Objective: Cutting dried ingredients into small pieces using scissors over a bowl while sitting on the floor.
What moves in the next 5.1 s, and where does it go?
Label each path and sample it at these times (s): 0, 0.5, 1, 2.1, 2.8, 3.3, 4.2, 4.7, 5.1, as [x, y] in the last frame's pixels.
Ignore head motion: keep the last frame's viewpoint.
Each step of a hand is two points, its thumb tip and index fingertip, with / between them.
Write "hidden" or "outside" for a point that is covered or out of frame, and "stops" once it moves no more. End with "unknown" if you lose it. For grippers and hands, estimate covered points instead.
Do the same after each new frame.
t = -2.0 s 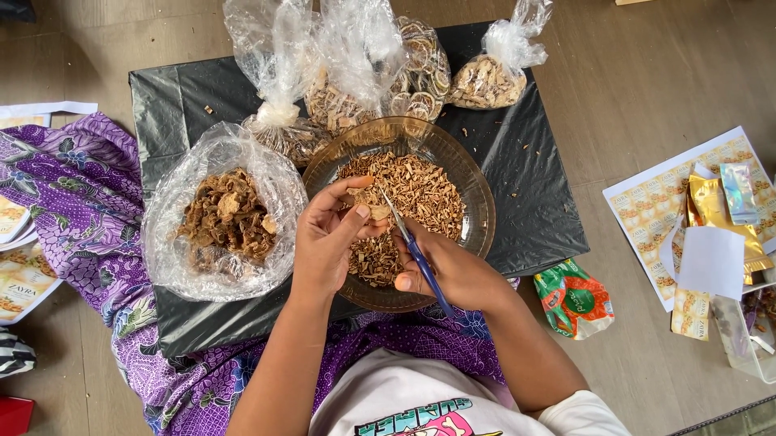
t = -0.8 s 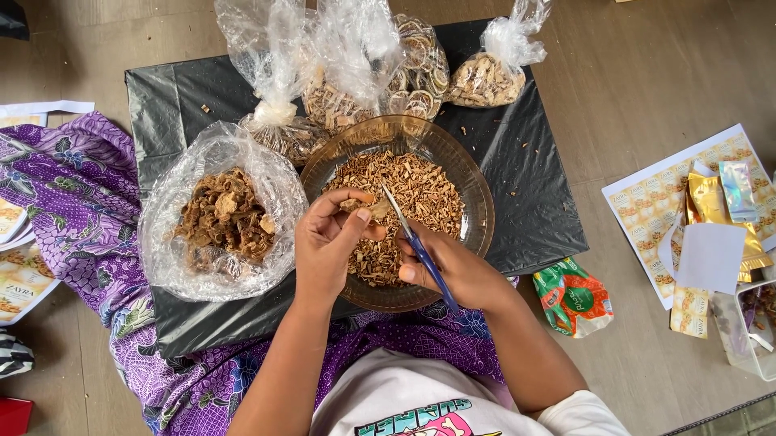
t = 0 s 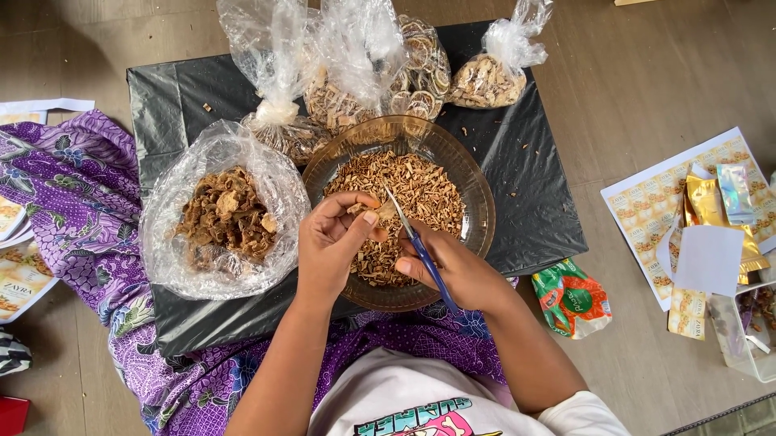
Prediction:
left hand: [371, 217]/[372, 208] [369, 216]/[370, 204] [366, 214]/[372, 186] [364, 216]/[365, 175] [378, 212]/[378, 164] [365, 207]/[369, 177] [369, 207]/[368, 170] [364, 205]/[362, 168] [374, 209]/[375, 179]
right hand: [401, 262]/[396, 244] [400, 255]/[397, 250] [395, 287]/[395, 258] [404, 282]/[394, 266] [408, 289]/[400, 257] [400, 266]/[401, 255] [400, 267]/[399, 242] [400, 262]/[401, 253] [402, 274]/[400, 252]

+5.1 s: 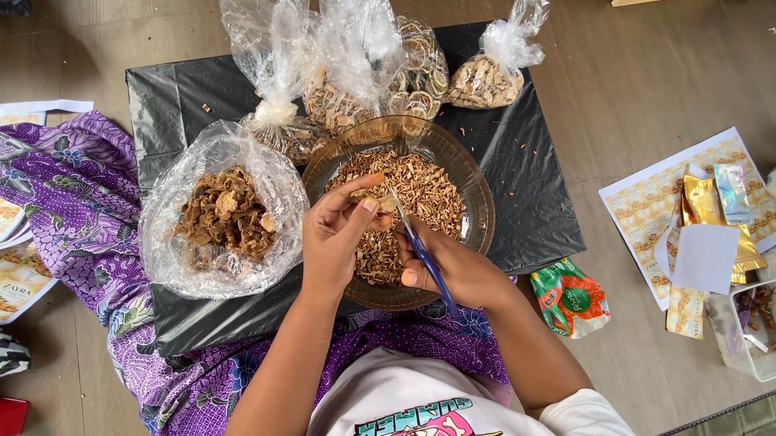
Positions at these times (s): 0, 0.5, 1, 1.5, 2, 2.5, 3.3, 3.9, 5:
tan dried root slices: [380, 200] [387, 203] [382, 204] [390, 207] stops
left hand: [373, 208]/[374, 178] [378, 211]/[377, 181] [377, 205]/[376, 196] [385, 208]/[382, 200] [375, 206]/[375, 199] [381, 211]/[380, 202] [380, 209]/[381, 200] [387, 218]/[390, 208] [380, 212]/[383, 207]
right hand: [401, 272]/[399, 250] [404, 255]/[403, 250] [403, 254]/[402, 250] [402, 267]/[398, 248] [403, 258]/[403, 236] [406, 254]/[400, 243] [408, 259]/[402, 241] [404, 283]/[398, 240] [403, 275]/[396, 247]

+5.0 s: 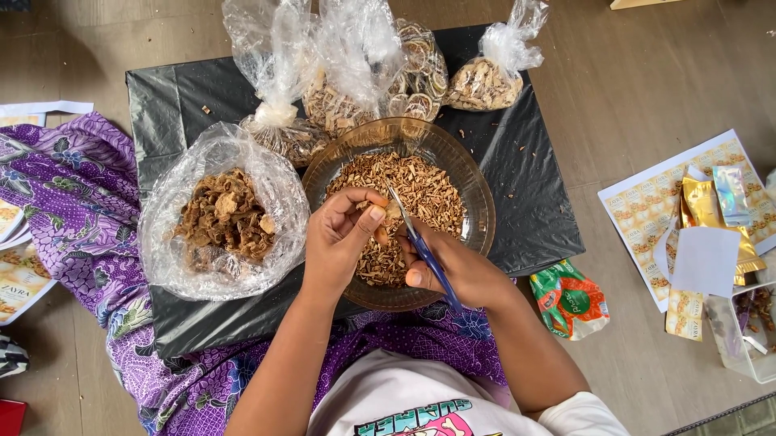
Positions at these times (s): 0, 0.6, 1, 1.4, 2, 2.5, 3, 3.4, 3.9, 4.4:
left hand: [379, 212]/[382, 207] [378, 210]/[383, 205] [371, 209]/[375, 202] [369, 201]/[357, 191] [379, 208]/[370, 203] [375, 203]/[368, 198] [372, 202]/[364, 194] [368, 197]/[364, 191] [372, 199]/[369, 193] [367, 199]/[362, 196]
right hand: [403, 274]/[395, 247] [407, 259]/[400, 243] [403, 266]/[397, 254] [405, 260]/[400, 253] [405, 259]/[400, 256] [401, 274]/[400, 261] [401, 269]/[401, 262] [403, 256]/[401, 260] [399, 276]/[396, 257] [398, 281]/[392, 242]

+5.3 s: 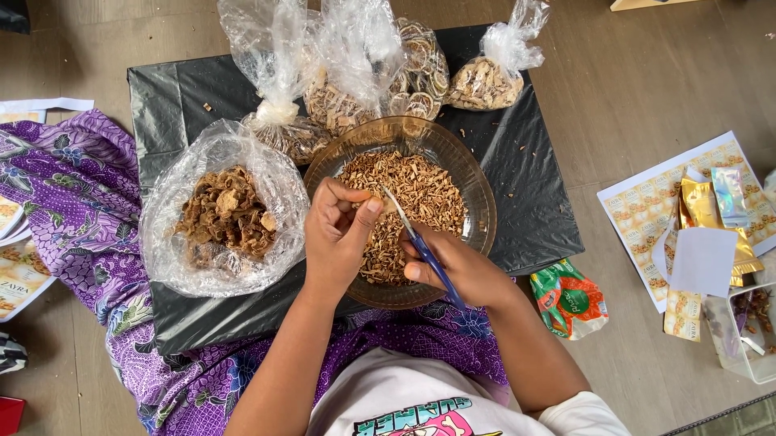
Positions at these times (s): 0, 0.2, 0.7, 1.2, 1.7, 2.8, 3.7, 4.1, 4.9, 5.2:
tan dried root slices: [382, 205] [386, 208] [384, 202] [397, 208] [392, 208] [392, 208] [396, 211] [395, 210] [396, 213] [401, 215]
left hand: [375, 197]/[368, 195] [379, 205]/[369, 203] [376, 200]/[363, 200] [394, 210]/[376, 214] [385, 208]/[371, 213] [387, 208]/[373, 211] [395, 213]/[379, 214] [392, 211]/[377, 211] [394, 210]/[389, 207] [396, 214]/[396, 210]

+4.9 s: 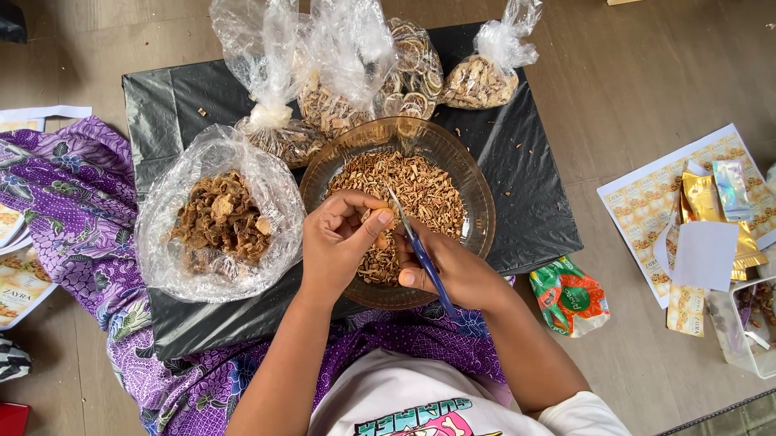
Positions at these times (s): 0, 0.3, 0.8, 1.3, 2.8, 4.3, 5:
blue-handled scissors: [417, 246] [420, 247] [416, 244] [419, 236] [392, 248] [401, 260] [401, 258]
tan dried root slices: [388, 214] [393, 216] [388, 212] [393, 216] [356, 213] [363, 217] [358, 212]
left hand: [386, 211]/[381, 208] [389, 215]/[388, 211] [385, 211]/[382, 206] [389, 214]/[388, 208] [354, 211]/[356, 208] [358, 220]/[354, 203] [352, 214]/[347, 202]
right hand: [397, 273]/[391, 244] [399, 278]/[391, 243] [402, 264]/[398, 252] [406, 247]/[400, 250] [384, 272]/[380, 255] [378, 300]/[386, 237] [380, 293]/[389, 244]

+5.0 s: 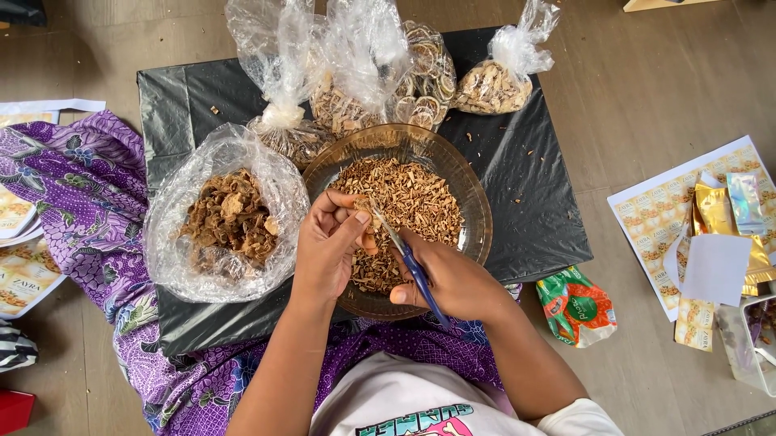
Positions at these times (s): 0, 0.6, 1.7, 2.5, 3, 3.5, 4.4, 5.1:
right hand: [388, 294]/[397, 245] [398, 271]/[396, 254] [396, 284]/[389, 247] [396, 272]/[396, 246] [393, 286]/[394, 261] [396, 269]/[395, 256] [400, 268]/[399, 264] [399, 280]/[399, 261]

